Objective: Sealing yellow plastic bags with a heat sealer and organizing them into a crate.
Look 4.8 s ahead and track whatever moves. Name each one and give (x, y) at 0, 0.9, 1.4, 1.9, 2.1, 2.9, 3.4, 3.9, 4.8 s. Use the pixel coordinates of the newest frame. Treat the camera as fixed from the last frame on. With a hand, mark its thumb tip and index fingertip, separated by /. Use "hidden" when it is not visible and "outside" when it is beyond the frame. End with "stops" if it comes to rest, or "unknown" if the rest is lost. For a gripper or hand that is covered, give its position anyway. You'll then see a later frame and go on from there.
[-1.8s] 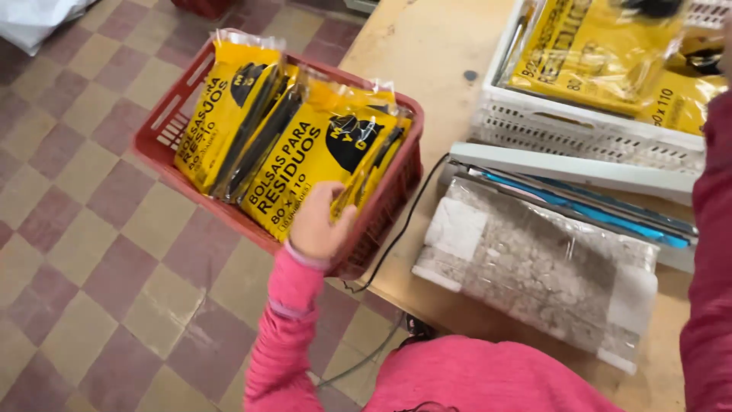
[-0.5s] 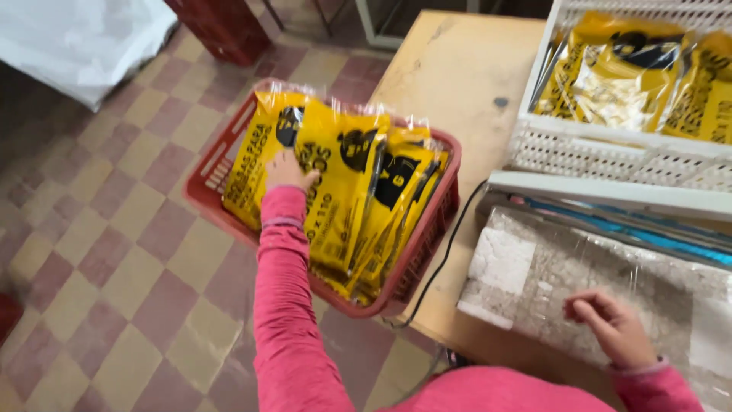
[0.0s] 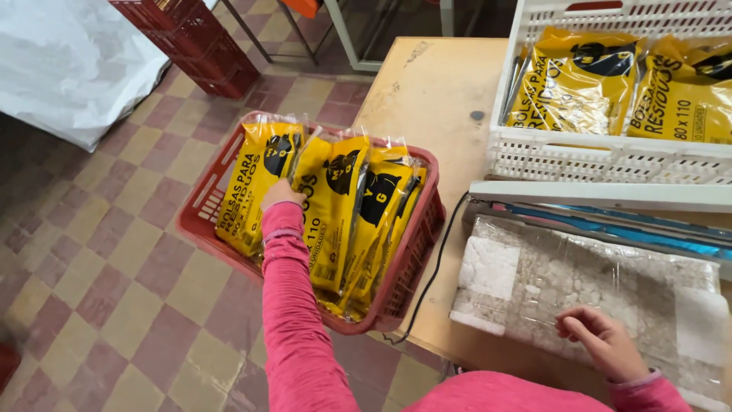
yellow pack of garbage bags: (329, 212) (629, 291) (611, 319) (597, 319) (596, 316) (599, 306) (598, 306) (594, 308) (596, 300)
heat sealer arm with black handle: (629, 197) (629, 197) (629, 197) (629, 197) (629, 197) (629, 197) (629, 197) (629, 197) (609, 223)
left hand: (307, 198)/(289, 192) (516, 266)/(500, 246) (535, 249)/(518, 250) (528, 235)/(515, 234) (527, 234)/(516, 234) (520, 230)/(513, 230) stops
right hand: (568, 320)/(558, 324) (619, 311)/(641, 291) (635, 285)/(654, 283) (657, 257)/(663, 256) (662, 255)/(668, 254) (668, 246)/(680, 246) (661, 234)/(660, 231) (694, 233)/(694, 232) (615, 200)/(629, 209)

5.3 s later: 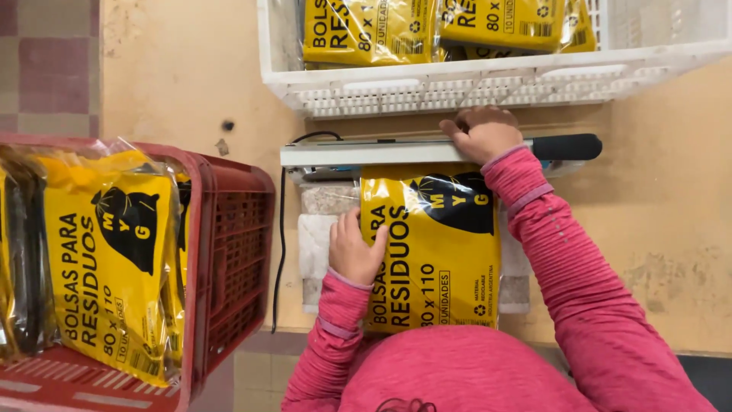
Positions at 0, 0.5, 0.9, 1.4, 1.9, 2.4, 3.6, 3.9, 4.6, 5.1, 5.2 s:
yellow pack of garbage bags: (432, 246) (430, 250) (428, 248) (423, 237) (428, 235) (410, 260) outside outside stops
yellow pack of garbage bags: (112, 263) (112, 263) (112, 263) (112, 263) (112, 263) (112, 263) (112, 263) (112, 263) (126, 240) (267, 387) (384, 320)
heat sealer arm with black handle: (444, 152) (444, 156) (443, 152) (442, 139) (457, 119) stops
left hand: (386, 229)/(361, 211) (389, 231)/(361, 212) (395, 235)/(360, 215) (390, 228)/(358, 211) (389, 228)/(371, 226) (370, 274)/(358, 273) (170, 406)/(143, 385) (115, 273)/(93, 263) (57, 224)/(32, 214) outside outside
right hand: (439, 126)/(457, 132) (444, 121)/(457, 128) (447, 121)/(457, 130) (453, 121)/(457, 127) (439, 110)/(445, 111) (404, 185)/(419, 194) outside (448, 27)/(457, 6) (372, 272)/(365, 265) (346, 310)/(350, 245) (391, 281)/(388, 249)

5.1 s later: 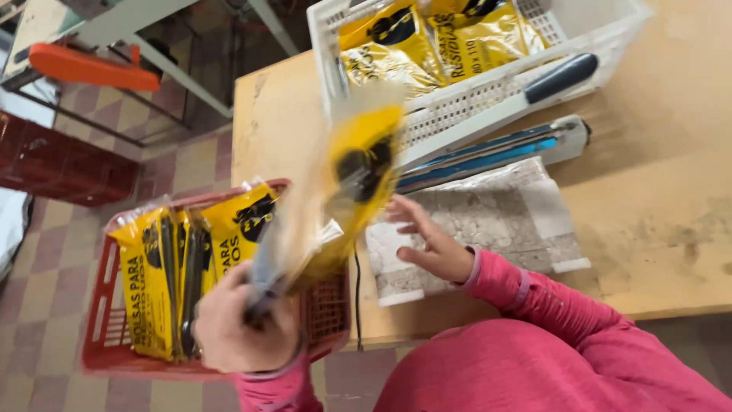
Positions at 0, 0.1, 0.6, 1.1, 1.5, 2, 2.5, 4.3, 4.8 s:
yellow pack of garbage bags: (337, 195) (414, 216) (483, 238) (474, 243) (473, 246) (474, 236) (475, 232) hidden hidden
heat sealer arm with black handle: (475, 124) (475, 124) (475, 124) (475, 124) (475, 124) (475, 124) (459, 126) (459, 128) (461, 134)
left hand: (264, 283)/(268, 288) (329, 260)/(321, 269) (418, 203)/(410, 203) (398, 194)/(396, 195) (395, 193)/(389, 195) (397, 190)/(390, 190) (397, 186)/(390, 188) unknown
right hand: (399, 253)/(393, 207) (431, 233)/(423, 209) (504, 192)/(517, 183) (505, 156)/(509, 154) (508, 155)/(512, 149) (507, 144)/(506, 136) (445, 109)/(454, 109) (449, 135)/(472, 126) (450, 139)/(472, 134)

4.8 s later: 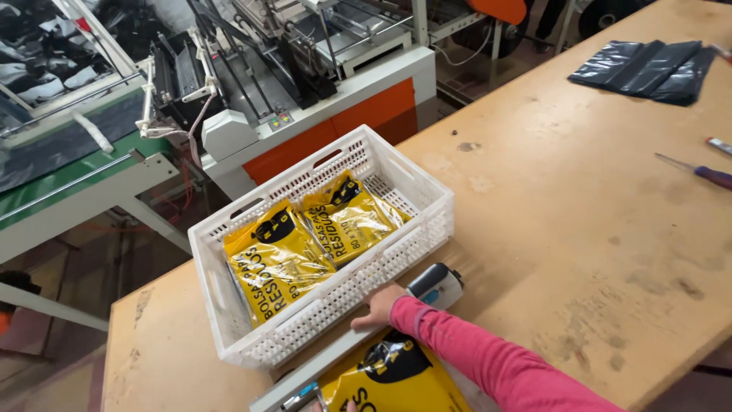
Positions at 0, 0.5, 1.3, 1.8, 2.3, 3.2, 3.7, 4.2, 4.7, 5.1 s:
yellow pack of garbage bags: hidden (418, 409) outside (332, 361) (325, 242) stops
heat sealer arm with black handle: (355, 338) (361, 295) stops
right hand: (352, 326)/(372, 309) (334, 368)/(331, 341) (419, 345)/(412, 321) (402, 359)/(391, 340) (323, 270)/(319, 262) outside outside outside outside (426, 391)/(425, 366)

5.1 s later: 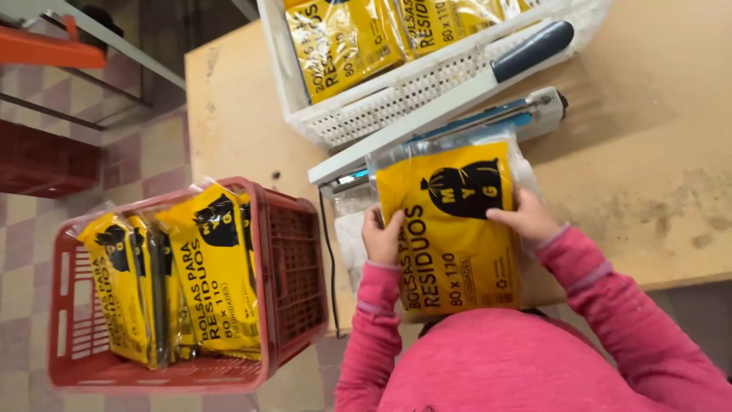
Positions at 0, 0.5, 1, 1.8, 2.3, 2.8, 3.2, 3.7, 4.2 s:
heat sealer arm with black handle: (446, 103) (446, 103) (446, 103) (446, 103) (448, 117) (437, 142) stops
left hand: (402, 212)/(388, 207) (371, 180)/(370, 183) (365, 175)/(362, 181) (366, 184)/(357, 189) (365, 186)/(357, 188) (365, 185)/(358, 188) (386, 197)/(365, 194) (402, 209)/(381, 212) (405, 209)/(381, 215)
right hand: (486, 214)/(492, 193) (472, 149)/(478, 146) (480, 135)/(481, 133) (478, 131)/(476, 131) (411, 100)/(429, 105) (436, 121)/(442, 125) (430, 119)/(441, 126) (428, 118)/(439, 126) (427, 114)/(440, 126)

